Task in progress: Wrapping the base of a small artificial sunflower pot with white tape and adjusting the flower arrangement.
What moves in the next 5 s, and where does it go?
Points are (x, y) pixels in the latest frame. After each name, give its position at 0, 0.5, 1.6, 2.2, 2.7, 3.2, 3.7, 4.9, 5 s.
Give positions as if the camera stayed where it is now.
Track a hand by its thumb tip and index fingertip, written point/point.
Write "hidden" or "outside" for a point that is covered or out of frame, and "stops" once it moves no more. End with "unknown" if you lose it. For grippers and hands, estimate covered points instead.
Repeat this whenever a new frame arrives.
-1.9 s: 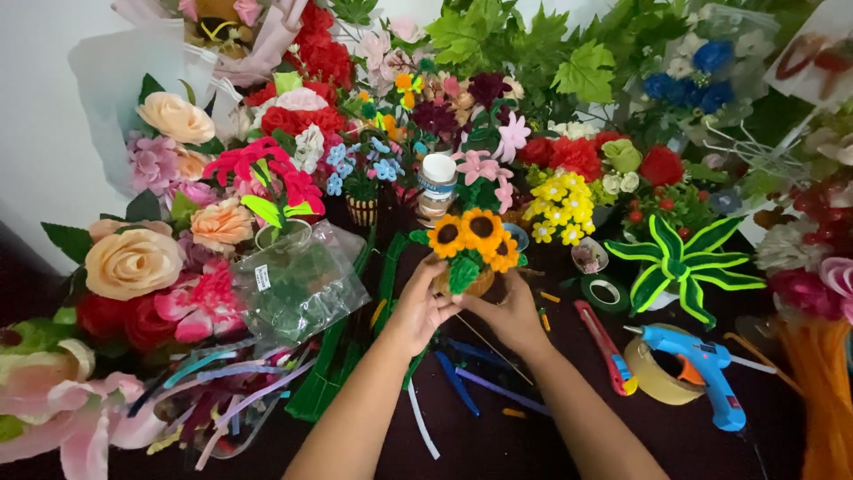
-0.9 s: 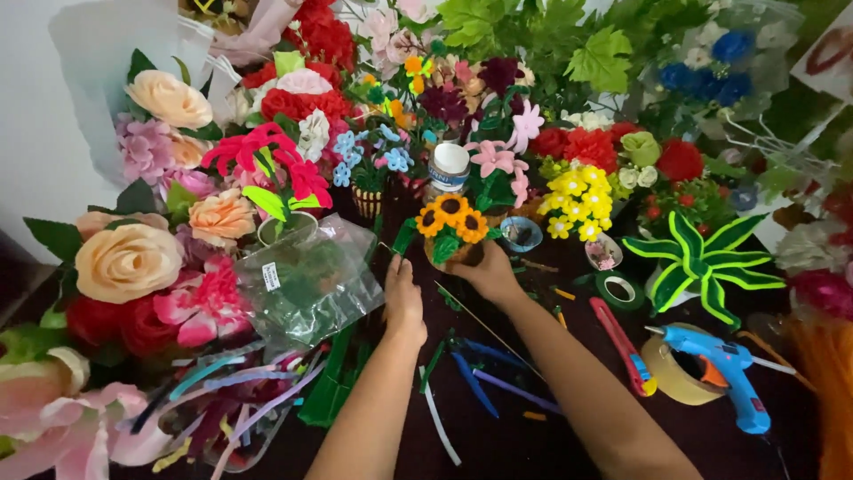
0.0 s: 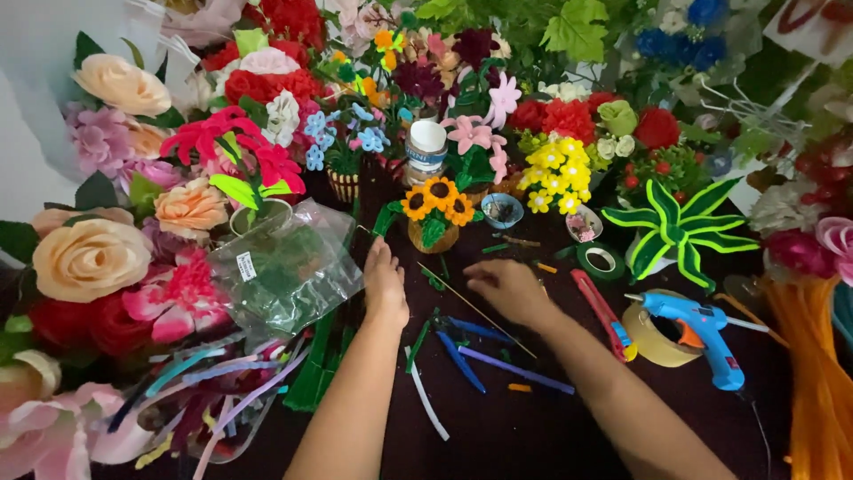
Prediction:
left hand: (383, 248)/(378, 241) (380, 245)/(374, 239) (377, 245)/(371, 234) (376, 245)/(373, 232) (376, 244)/(376, 230) (378, 244)/(377, 230) (381, 244)/(381, 231) (402, 243)/(398, 230) (402, 244)/(399, 229)
right hand: (469, 285)/(465, 273) (447, 287)/(436, 279) (464, 308)/(456, 297) (464, 307)/(458, 292) (454, 276)/(427, 259) (461, 273)/(436, 257) (433, 263)/(457, 254) (447, 150)/(442, 146) (445, 144)/(440, 139)

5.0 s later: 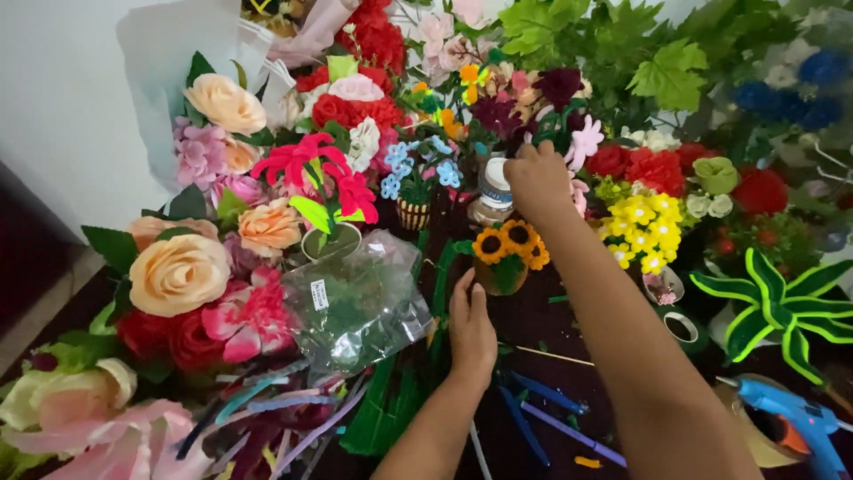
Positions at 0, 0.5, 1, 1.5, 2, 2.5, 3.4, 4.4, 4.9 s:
white cup with blue-labelled tape roll around it: (498, 180) (496, 164) (533, 137) (529, 313) (461, 354) outside (450, 335) (472, 346) (566, 318)
left hand: (475, 288)/(470, 270) (474, 286)/(471, 268) (476, 287)/(474, 267) (540, 314)/(525, 262) (438, 360)/(460, 309) outside (450, 313)/(448, 326) (505, 354)/(461, 316) (616, 336)/(565, 306)
right hand: (519, 182)/(515, 177) (516, 166)/(518, 165) (560, 145)/(556, 144) (570, 312)/(556, 309) (570, 385)/(562, 374) (456, 341)/(440, 349) (458, 384)/(448, 378) outside (601, 317)/(580, 304)

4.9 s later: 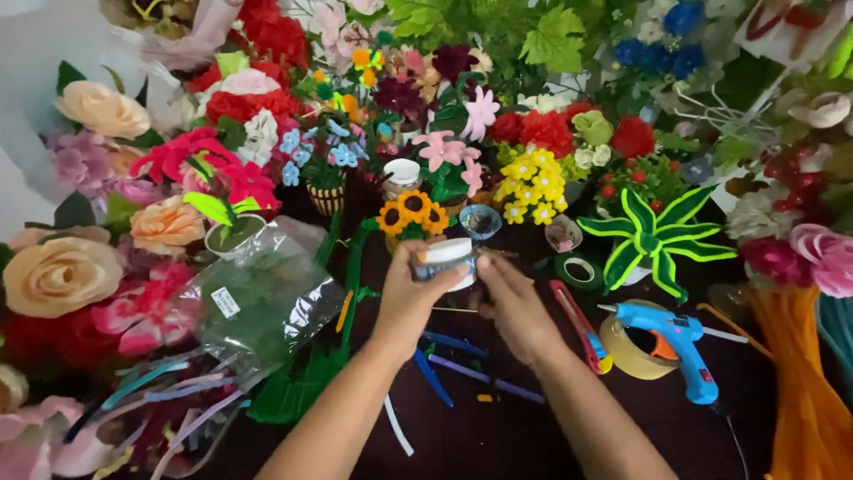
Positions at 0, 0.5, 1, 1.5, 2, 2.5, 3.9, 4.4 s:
small sunflower pot: (411, 220) (411, 220) (411, 220) (411, 220) (411, 220) (410, 224) (411, 211) (390, 217)
white cup with blue-labelled tape roll around it: (445, 264) (450, 305) (463, 313) (463, 314) (477, 316) (497, 333) (408, 300) (408, 300)
left hand: (474, 269)/(439, 253) (473, 312)/(456, 292) (492, 327)/(474, 301) (489, 339)/(474, 305) (501, 343)/(488, 308) (518, 367)/(508, 328) (396, 248)/(378, 215) (381, 241)/(369, 221)
right hand: (479, 259)/(470, 254) (489, 274)/(477, 286) (493, 273)/(486, 260) (492, 282)/(484, 273) (481, 278)/(472, 259) (395, 262)/(426, 226) (397, 272)/(426, 219) (445, 243)/(428, 224)

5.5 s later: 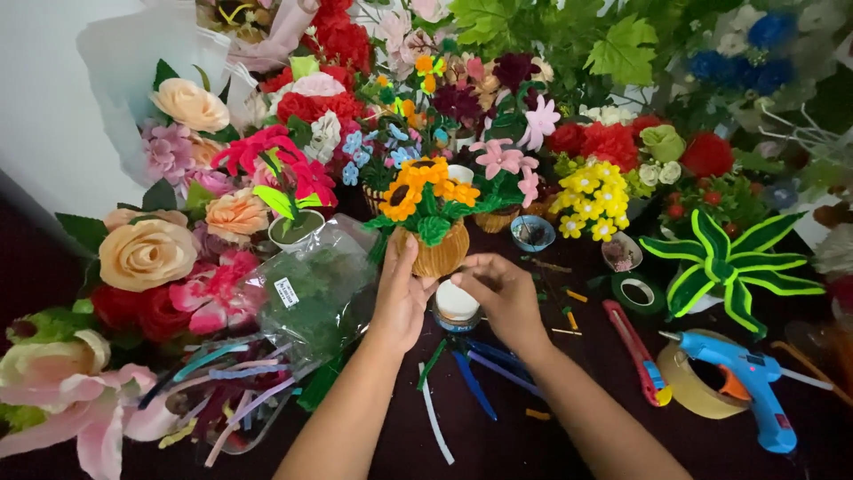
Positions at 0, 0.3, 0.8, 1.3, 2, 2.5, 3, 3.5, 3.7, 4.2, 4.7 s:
small sunflower pot: (431, 217) (425, 214) (444, 234) (462, 243) (458, 242) (422, 231) (425, 237) (426, 234) (427, 229) (437, 225) (435, 238)
left hand: (414, 235)/(411, 215) (400, 232)/(397, 217) (419, 254)/(414, 218) (446, 266)/(427, 224) (442, 264)/(429, 229) (387, 248)/(420, 241) (381, 252)/(423, 260) (383, 248)/(421, 254) (397, 247)/(419, 240) (422, 257)/(420, 237) (396, 244)/(427, 233)
right hand: (450, 278)/(460, 261) (489, 260)/(486, 253) (459, 275)/(479, 245) (474, 276)/(477, 249) (477, 272)/(475, 247) (476, 275)/(473, 261) (460, 278)/(463, 266) (464, 274)/(463, 259) (466, 271)/(464, 250) (476, 266)/(475, 240) (472, 268)/(469, 242)

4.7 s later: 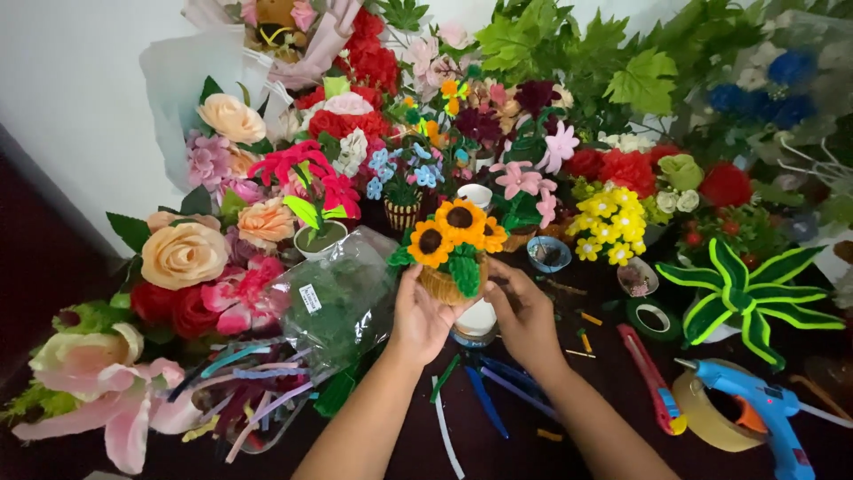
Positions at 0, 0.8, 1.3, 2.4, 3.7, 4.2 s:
small sunflower pot: (454, 251) (461, 250) (462, 258) (462, 256) (553, 212) (488, 246)
left hand: (417, 255)/(447, 246) (431, 263)/(446, 249) (446, 266)/(446, 252) (444, 283)/(442, 274) (485, 309)/(486, 291) (480, 345)/(473, 342)
right hand: (490, 282)/(488, 256) (491, 282)/(489, 259) (488, 285)/(481, 263) (453, 309)/(457, 283) (521, 259)/(553, 224) (470, 283)/(501, 247)

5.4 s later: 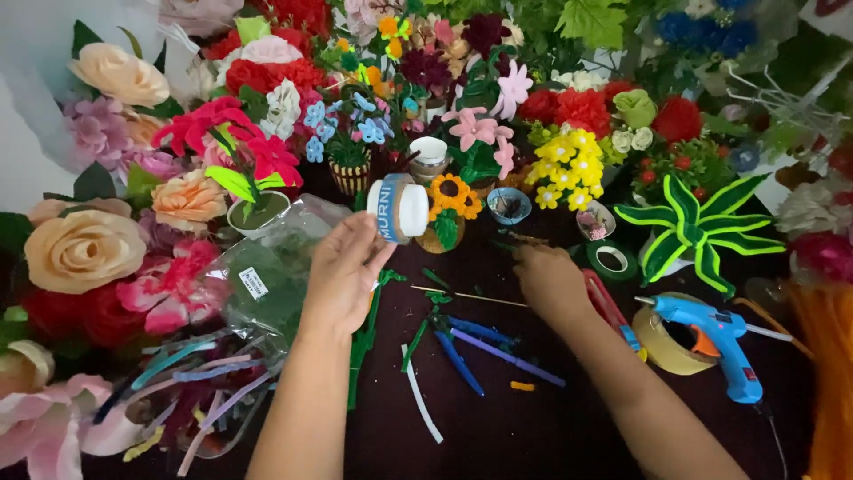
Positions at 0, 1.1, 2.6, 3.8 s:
white cup with blue-labelled tape roll around it: (399, 208) (380, 187) (449, 234) (455, 238)
left hand: (370, 223)/(373, 222) (348, 210)/(355, 187) (463, 260)/(443, 226) (446, 265)/(471, 250)
right hand: (519, 264)/(524, 264) (554, 181)/(569, 160) (473, 276)/(508, 213) (522, 259)/(499, 251)

